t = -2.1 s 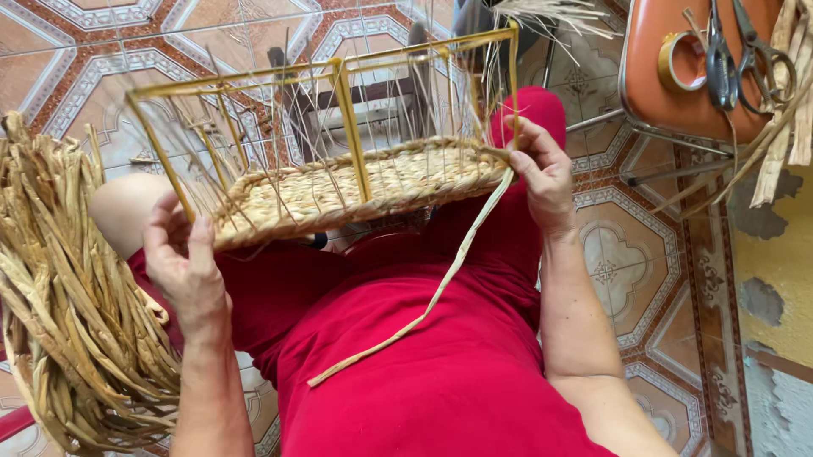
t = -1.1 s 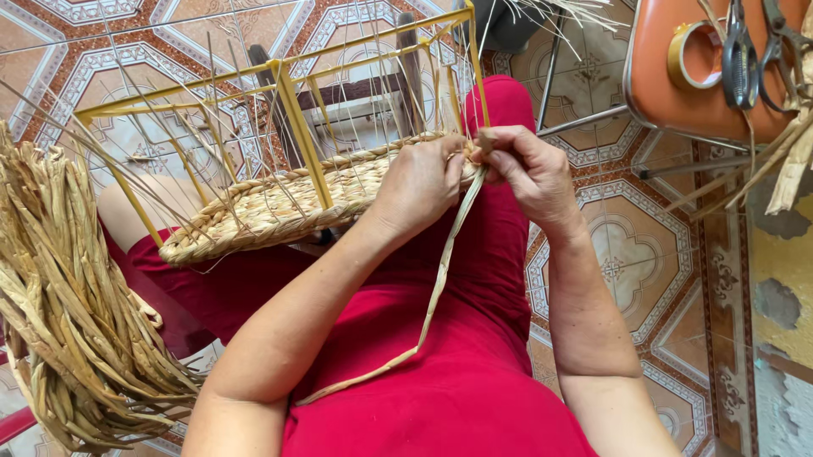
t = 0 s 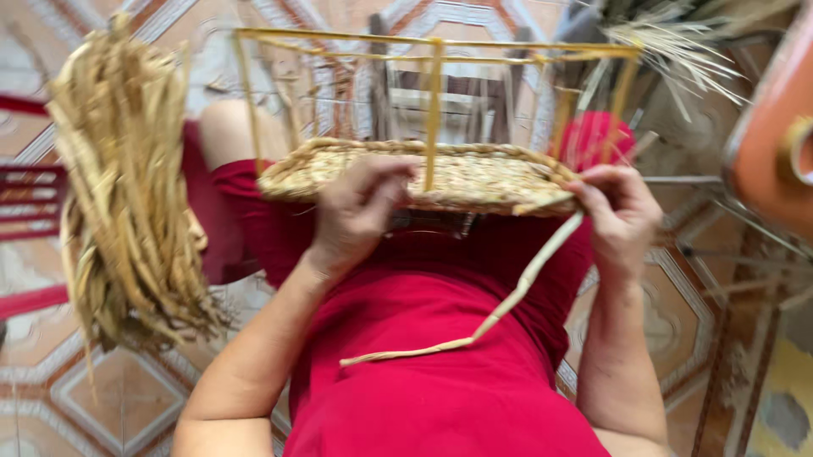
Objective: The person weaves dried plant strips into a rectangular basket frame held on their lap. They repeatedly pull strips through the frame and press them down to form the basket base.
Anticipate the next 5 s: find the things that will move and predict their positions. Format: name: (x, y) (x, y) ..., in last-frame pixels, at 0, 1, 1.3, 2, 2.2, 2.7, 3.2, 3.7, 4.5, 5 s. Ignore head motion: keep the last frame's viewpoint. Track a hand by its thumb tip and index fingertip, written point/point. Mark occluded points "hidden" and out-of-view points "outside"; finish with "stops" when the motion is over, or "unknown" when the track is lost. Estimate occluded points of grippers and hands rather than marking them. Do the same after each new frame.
rectangular basket frame with woven base: (429, 133) (433, 140) (447, 147) (470, 136) (470, 136) (470, 136) (470, 136) (430, 142) (424, 138) (424, 139)
thin dried plant strip: hidden (92, 150) outside (394, 242) (411, 234) (403, 252) (383, 282) (361, 283) (393, 237) (396, 238)
left hand: (397, 180)/(408, 165) (115, 179)/(105, 182) outside (525, 267)/(538, 245) (533, 234)/(543, 220) (541, 256)/(550, 244) (543, 257)/(554, 245) (567, 208)/(562, 201) (556, 200)/(548, 191) (535, 237)/(561, 187)
right hand: (582, 182)/(589, 178) (592, 194)/(597, 194) (599, 198)/(605, 194) (541, 265)/(545, 254) (590, 264)/(602, 237) (626, 213)/(651, 193) (797, 251)/(770, 238) (572, 196)/(581, 183) (573, 226)/(581, 221) (579, 181)/(579, 181)

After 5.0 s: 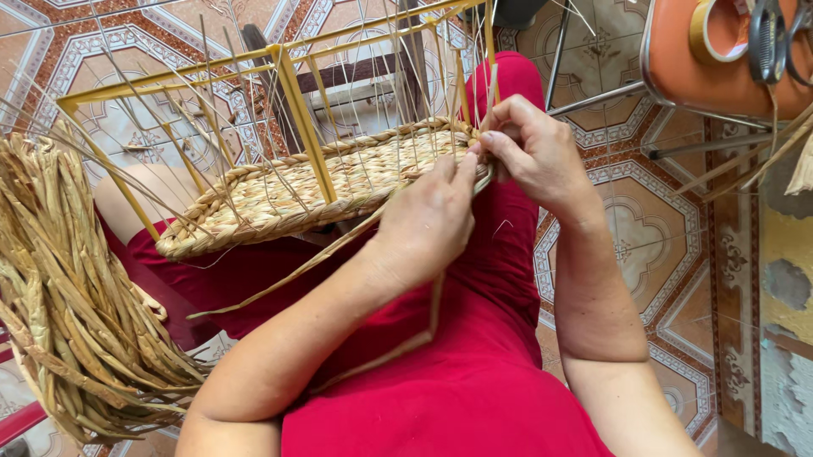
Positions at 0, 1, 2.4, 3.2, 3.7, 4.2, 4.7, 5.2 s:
pale dried plant strip: (434, 317) (288, 174) (319, 174) (256, 189) (231, 316) (244, 319) (260, 275) (272, 241)
thin dried plant strip: (324, 254) (254, 311) hidden hidden hidden (305, 152) (350, 200) (392, 245)
left hand: (464, 205)/(472, 147) (467, 148)/(477, 148) (433, 172)/(437, 178) (406, 193)/(394, 181) (414, 198)/(425, 164) (431, 183)/(409, 186) (426, 177)/(426, 160) (364, 214)/(363, 207)
right hand: (489, 133)/(490, 133) (469, 145)/(466, 138) (455, 155)/(455, 140) (446, 177)/(433, 165) (456, 144)/(454, 126) (432, 167)/(430, 152) (428, 162)/(429, 152) (432, 156)/(432, 148)

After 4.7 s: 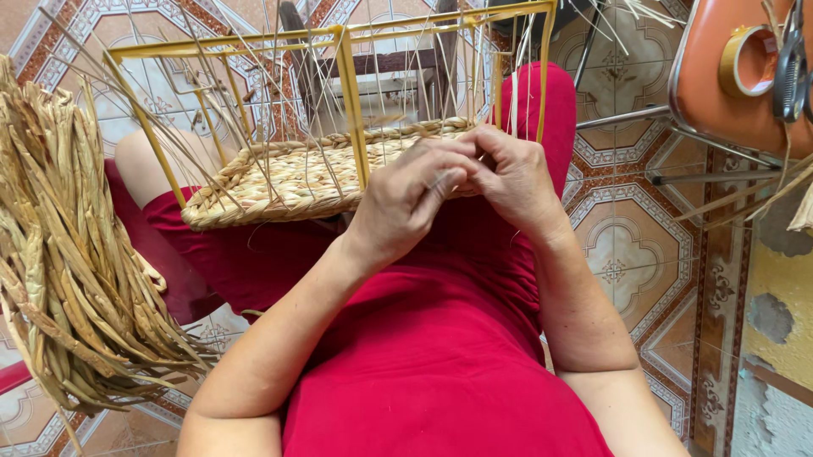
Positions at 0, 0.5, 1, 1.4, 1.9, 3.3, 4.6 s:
pale dried plant strip: (277, 254) (290, 221) (299, 217) (299, 217) (299, 217) hidden (280, 238)
thin dried plant strip: (371, 188) (407, 237) (341, 281) (341, 281) (341, 281) (341, 281) (440, 221)
long thick dried plant strip: hidden hidden hidden hidden (60, 250) (214, 243) (235, 240)
left hand: (460, 172)/(464, 155) (390, 203)/(389, 195) (32, 222)/(24, 208) (48, 243)/(38, 231) (68, 242)/(64, 243) (343, 271)/(341, 230) (449, 182)/(439, 177)
right hand: (456, 158)/(459, 148) (461, 153)/(462, 145) (417, 352)/(404, 346) (479, 321)/(469, 302) (505, 297)/(500, 266) (424, 226)/(430, 221) (467, 212)/(474, 202)

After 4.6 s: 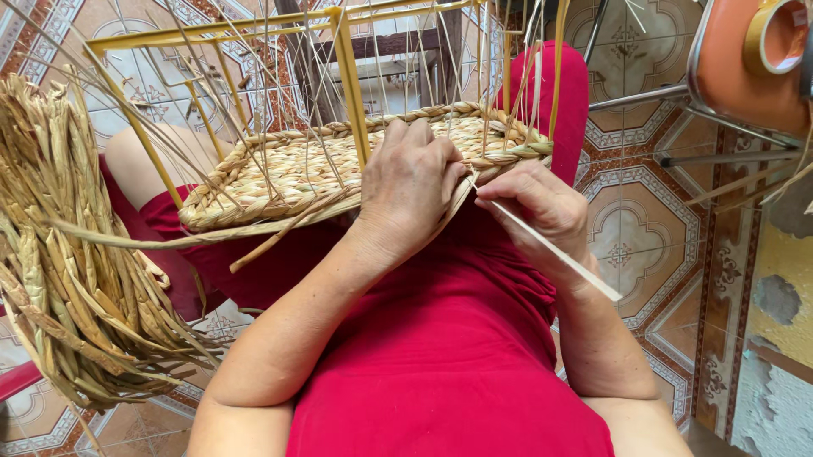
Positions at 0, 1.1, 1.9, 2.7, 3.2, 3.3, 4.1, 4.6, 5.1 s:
pale dried plant strip: (286, 228) (148, 136) (259, 208) (246, 234) (232, 233) (231, 233) (259, 284) (294, 274) (253, 244)
thin dried plant strip: (451, 209) hidden hidden hidden hidden hidden hidden (342, 267) hidden
long thick dried plant strip: (241, 231) (147, 261) (192, 332) (156, 300) (290, 74) (376, 76) (209, 179) (252, 262) (198, 234)
left hand: (461, 169)/(450, 163) (355, 186)/(326, 167) (425, 187)/(436, 160) (397, 200)/(409, 168) (409, 160)/(405, 170) (415, 137)/(412, 143) (396, 201)/(381, 187) (198, 299)/(170, 266) (373, 194)/(365, 182)
right hand: (480, 199)/(487, 188) (445, 165)/(446, 154) (445, 156)/(437, 144) (443, 157)/(438, 135) (439, 156)/(434, 143) (445, 154)/(437, 140) (418, 158)/(421, 151) (416, 159)/(419, 150) (426, 174)/(419, 149)

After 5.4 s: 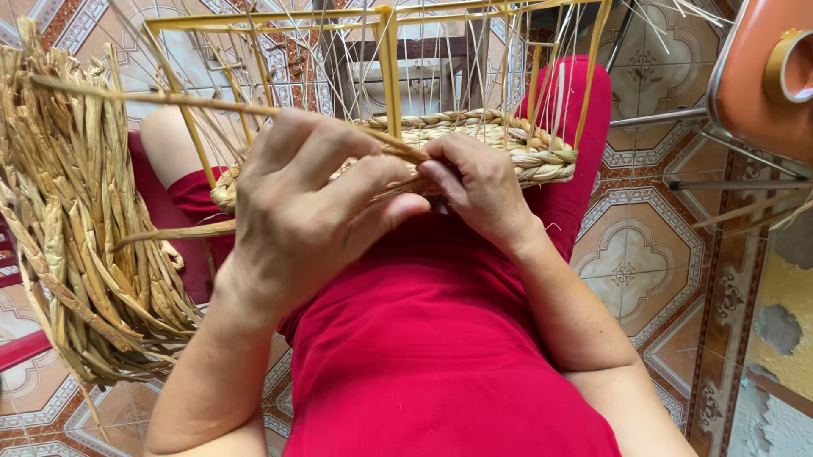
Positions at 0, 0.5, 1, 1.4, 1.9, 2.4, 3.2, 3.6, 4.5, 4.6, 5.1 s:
pale dried plant strip: (216, 105) (420, 40) (254, 140) (228, 171) hidden hidden (394, 289) stops
long thick dried plant strip: (191, 232) (244, 231) (246, 274) (357, 230) (143, 266) (317, 56) (398, 49) (424, 27) (385, 103) (336, 128) (329, 144)
left hand: (410, 206)/(392, 179) (427, 147)/(427, 160) (375, 195)/(380, 163) (336, 230)/(315, 179) (379, 207)/(359, 195) (388, 197)/(379, 169) (401, 153)/(410, 108) (395, 124)/(400, 101) (349, 191)/(357, 176) (301, 195)/(314, 183) (263, 203)/(291, 204)
right hand: (426, 162)/(428, 150) (447, 150)/(443, 137) (428, 160)/(429, 149) (426, 159)/(429, 145) (410, 196)/(403, 164) (418, 161)/(422, 139) (427, 144)/(439, 126) (414, 151)/(412, 148) (500, 150)/(501, 146) (510, 149)/(510, 143) (594, 128)/(610, 109)

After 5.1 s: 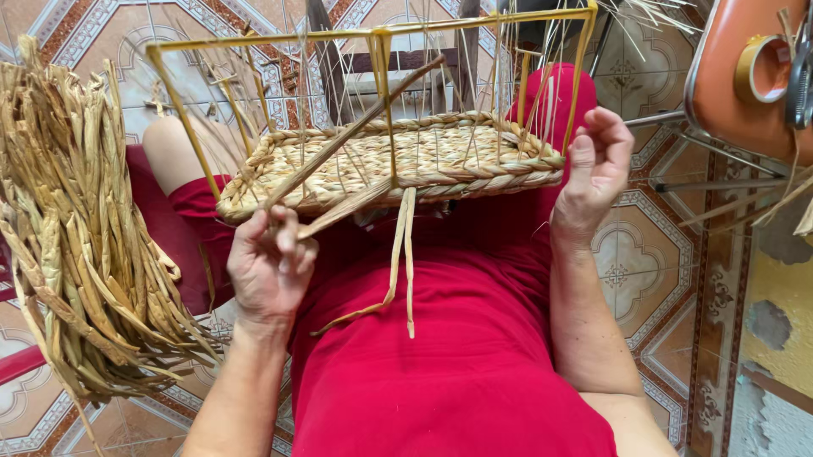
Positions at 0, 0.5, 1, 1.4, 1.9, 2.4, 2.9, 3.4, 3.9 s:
rectangular basket frame with woven base: (387, 121) (392, 117) (406, 122) (396, 115) (396, 115) (401, 118) (400, 116) stops
pale dried plant strip: (390, 292) (390, 292) (390, 292) (411, 203) (341, 164) (259, 120) (258, 203) (244, 257) hidden
thin dried plant strip: (409, 264) (409, 264) (409, 264) (421, 260) (388, 199) (351, 134) (394, 281) hidden hidden
long thick dried plant strip: (324, 152) (238, 265) (218, 287) (273, 263) (201, 213) (234, 294) (269, 291) (248, 307) (146, 268)
left hand: (259, 211)/(287, 212) (213, 277)/(204, 277) (262, 306)/(272, 293) (434, 214)/(382, 224) (373, 207)/(360, 202) (374, 175)/(370, 176) (387, 228)/(387, 201) (353, 228)/(336, 192) (320, 202)/(311, 186)
right hand: (579, 133)/(593, 115) (562, 125)/(561, 108) (580, 118)/(580, 101) (570, 109)/(571, 91) (400, 196)/(386, 162) (401, 172)/(392, 155) (392, 175)/(384, 164) (386, 163)/(392, 155) (359, 198)/(349, 178)

